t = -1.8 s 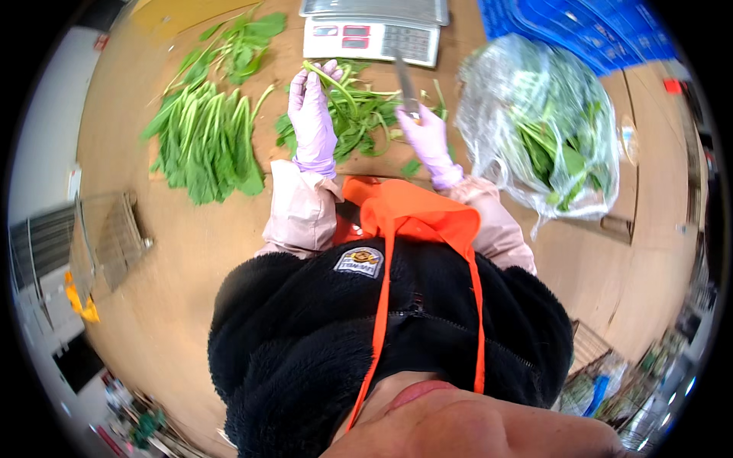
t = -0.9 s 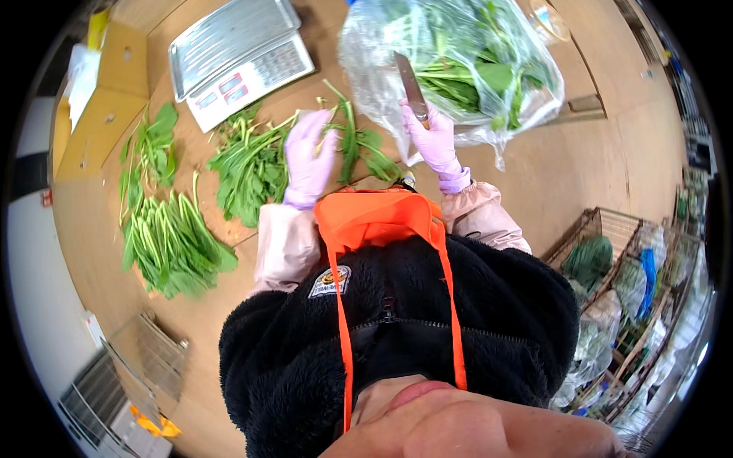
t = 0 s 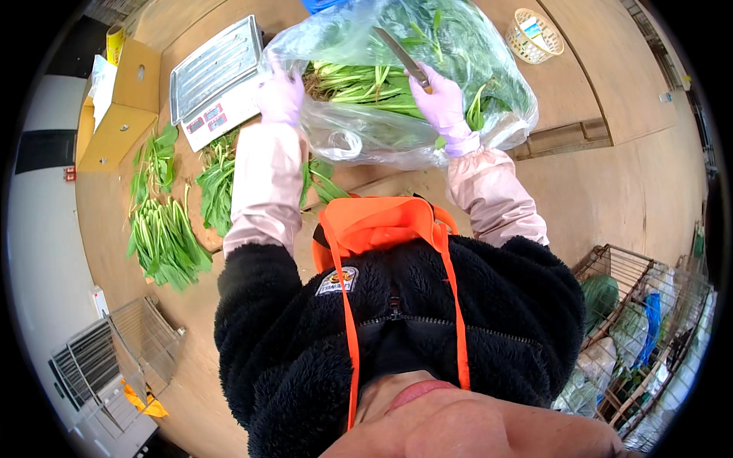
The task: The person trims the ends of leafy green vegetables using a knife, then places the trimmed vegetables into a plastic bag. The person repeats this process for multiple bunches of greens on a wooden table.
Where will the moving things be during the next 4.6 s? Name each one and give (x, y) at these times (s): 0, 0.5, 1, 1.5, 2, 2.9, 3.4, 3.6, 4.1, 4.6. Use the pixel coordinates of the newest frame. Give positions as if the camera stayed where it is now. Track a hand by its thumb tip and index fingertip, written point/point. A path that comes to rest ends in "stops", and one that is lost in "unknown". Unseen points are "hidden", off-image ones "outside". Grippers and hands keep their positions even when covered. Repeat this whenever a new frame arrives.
knife with wooden handle: (407, 62) (357, 80) (290, 123) (296, 117) (288, 112) (290, 89) (279, 95) (275, 97) (285, 96) (289, 98)
clear plastic bag of greens: (401, 82) (413, 75) (400, 78) (384, 79) (378, 82) (377, 78) (378, 83) (375, 84) (376, 83) (381, 83)
large bunch of leafy greens with roots: (366, 87) (366, 87) (366, 87) (366, 87) (355, 83) (341, 82) (329, 79) (328, 83) (321, 83) (328, 85)
left hand: (293, 77)/(274, 59) (347, 133)/(333, 100) (318, 143)/(321, 138) (324, 137)/(322, 129) (317, 129)/(314, 120) (313, 103)/(309, 99) (303, 109)/(300, 105) (299, 112)/(291, 105) (305, 112)/(295, 104) (310, 116)/(301, 107)
right hand: (412, 79)/(412, 60) (349, 108)/(343, 91) (395, 107)/(381, 103) (333, 31)/(323, 13) (338, 93)/(314, 57) (311, 84)/(282, 67) (323, 72)/(302, 57) (321, 79)/(305, 64) (314, 81)/(296, 74) (313, 80)/(305, 75)

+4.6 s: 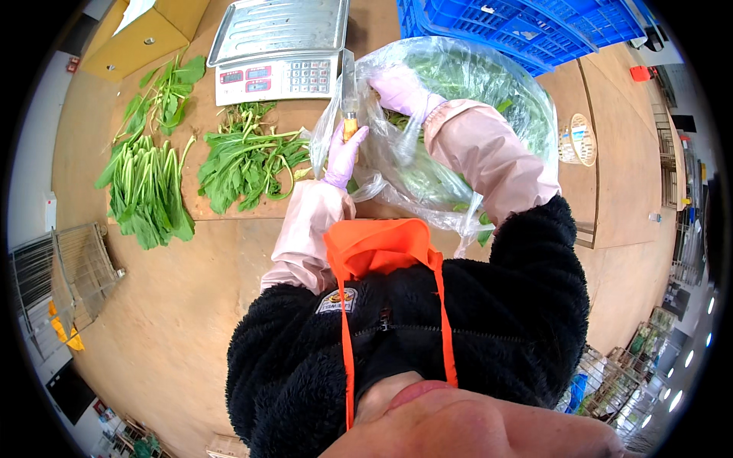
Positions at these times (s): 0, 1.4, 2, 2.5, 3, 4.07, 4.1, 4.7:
knife with wooden handle: (349, 101) (431, 124) (503, 139) (613, 190) (201, 173) (339, 152) (340, 152) (315, 161)
clear plastic bag of greens: (444, 133) (454, 132) (447, 150) stops
large bunch of leafy greens with roots: (412, 121) (512, 159) (564, 200) (606, 251) (185, 321) (269, 151) stops
handful of leafy green stalks: hidden hidden hidden hidden hidden (236, 86) (236, 86) (256, 79)
left hand: (364, 130)/(356, 115) (429, 164)/(425, 155) (525, 178)/(520, 165) (585, 257)/(598, 223) (291, 225)/(209, 186) (302, 167)/(297, 157) (291, 150)/(287, 146) (261, 64)/(258, 61)
right hand: (380, 94)/(375, 85) (514, 87)/(515, 82) (605, 122)/(602, 116) unknown

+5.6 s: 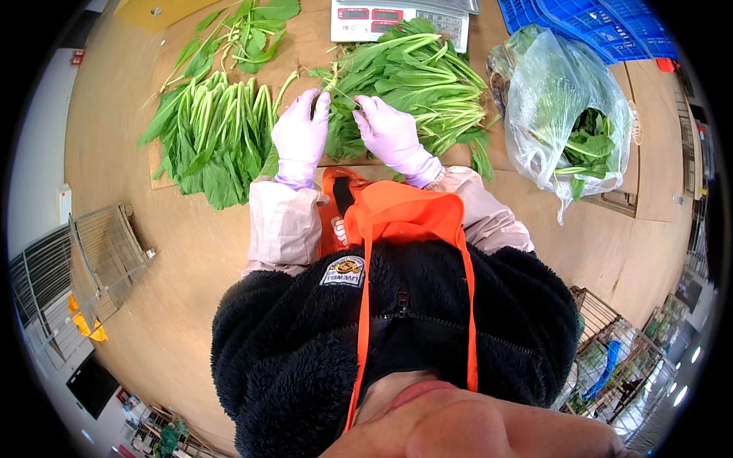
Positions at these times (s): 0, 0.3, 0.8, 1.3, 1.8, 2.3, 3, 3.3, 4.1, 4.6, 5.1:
knife with wooden handle: (348, 97) (338, 87) (454, 84) (379, 89) (400, 37) (482, 110) (406, 70) (361, 56) (386, 70) (427, 84) (496, 119)
handful of leafy green stalks: (320, 103) (317, 98) (421, 41) (355, 96) (331, 81) (419, 35) (371, 99) (354, 116) (208, 110) (195, 122) hidden
left hand: (326, 97)/(317, 93) (331, 94)/(321, 90) (425, 50)/(431, 43) (367, 96)/(364, 91) (342, 82)/(345, 72) (415, 46)/(413, 28) (389, 88)/(383, 72) (373, 115)/(373, 95) (217, 90)/(199, 72) (217, 88)/(178, 80) (434, 82)/(434, 68)
right hand: (357, 115)/(359, 102) (349, 107)/(355, 102) (438, 107)/(443, 99) (380, 94)/(383, 87) (390, 54)/(391, 47) (471, 118)/(470, 113) (419, 94)/(426, 85) (369, 73)/(380, 74) (381, 93)/(378, 95) (419, 103)/(414, 100) (483, 133)/(478, 131)

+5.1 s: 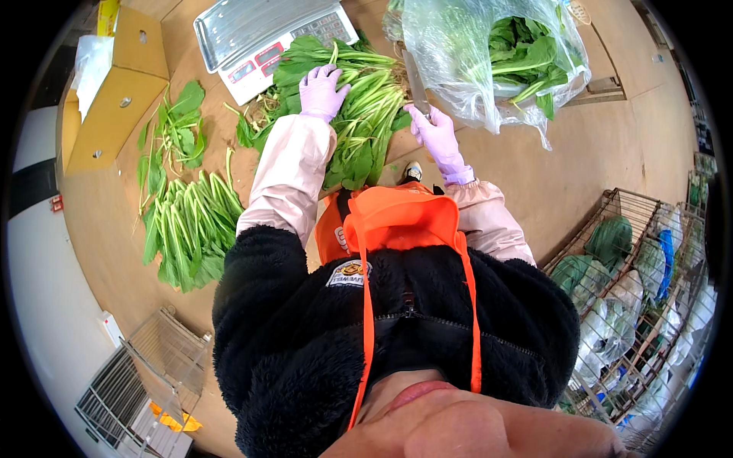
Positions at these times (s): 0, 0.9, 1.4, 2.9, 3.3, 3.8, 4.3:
knife with wooden handle: (417, 89) (257, 146) (238, 129) (257, 145) (282, 133) (348, 96) (420, 98)
leafy green stalk: (332, 71) (238, 177) (231, 179) (165, 231) (167, 224) hidden hidden
left hand: (347, 86)/(340, 73) (247, 162)/(231, 159) (237, 167)/(226, 160) (145, 232)/(136, 232) (169, 213)/(162, 210) (174, 171)/(165, 167) (372, 89)/(359, 77)
right hand: (411, 111)/(406, 110) (268, 156)/(272, 147) (246, 156)/(243, 149) (249, 151)/(247, 155) (281, 130)/(267, 129) (343, 109)/(332, 92) (412, 106)/(406, 94)

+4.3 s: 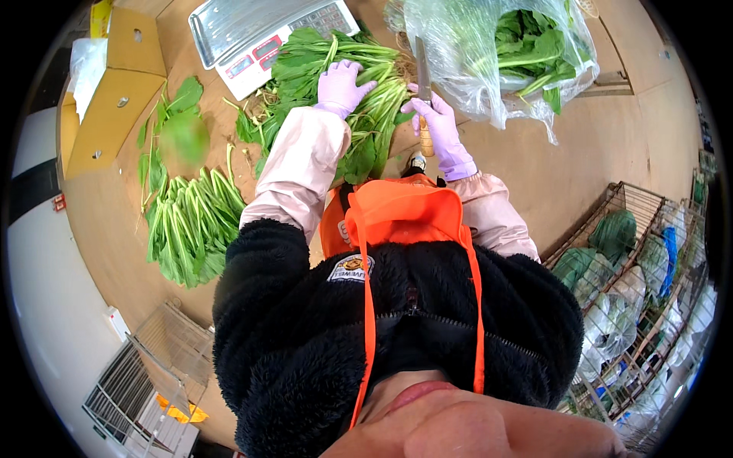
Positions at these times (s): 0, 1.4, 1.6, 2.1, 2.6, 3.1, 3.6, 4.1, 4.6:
knife with wooden handle: (424, 92) (248, 134) (232, 137) (255, 108) (328, 97) (403, 79) (414, 84) (275, 112) (281, 118)
leafy green stalk: (355, 85) (239, 181) (242, 186) (183, 241) (206, 218) hidden hidden hidden hidden
leafy green stalk: hidden hidden hidden hidden hidden hidden (330, 128) (264, 140) (262, 142)
left hand: (373, 82)/(361, 70) (247, 172)/(229, 161) (247, 173)/(230, 162) (147, 229)/(144, 213) (200, 201)/(178, 190) (248, 132)/(230, 123) (330, 133)/(321, 123) (267, 133)/(247, 120) (261, 129)/(250, 125)
right hand: (415, 101)/(409, 88) (262, 149)/(265, 143) (244, 167)/(238, 153) (264, 130)/(264, 116) (331, 121)/(326, 108) (397, 102)/(393, 91) (408, 106)/(404, 94) (292, 127)/(285, 110) (294, 129)/(288, 119)

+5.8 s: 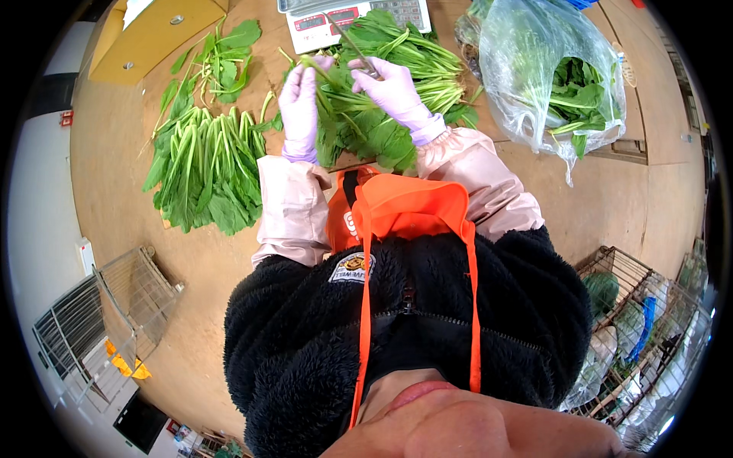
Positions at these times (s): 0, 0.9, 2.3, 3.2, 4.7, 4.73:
knife with wooden handle: (356, 52) (361, 91) (353, 102) (292, 83) (282, 93) (275, 101)
leafy green stalk: (334, 96) (296, 108) hidden hidden hidden hidden
leafy green stalk: hidden hidden (320, 123) (289, 148) (273, 163) (275, 163)
left hand: (311, 71)/(318, 60) (266, 82)/(275, 71) (343, 117)/(333, 105) (283, 123)/(290, 120) (269, 133)/(285, 129) (270, 133)/(287, 131)
right hand: (352, 75)/(353, 67) (356, 123)/(362, 111) (364, 117)/(366, 107) (293, 116)/(296, 114) (290, 117)/(277, 112) (289, 119)/(278, 115)

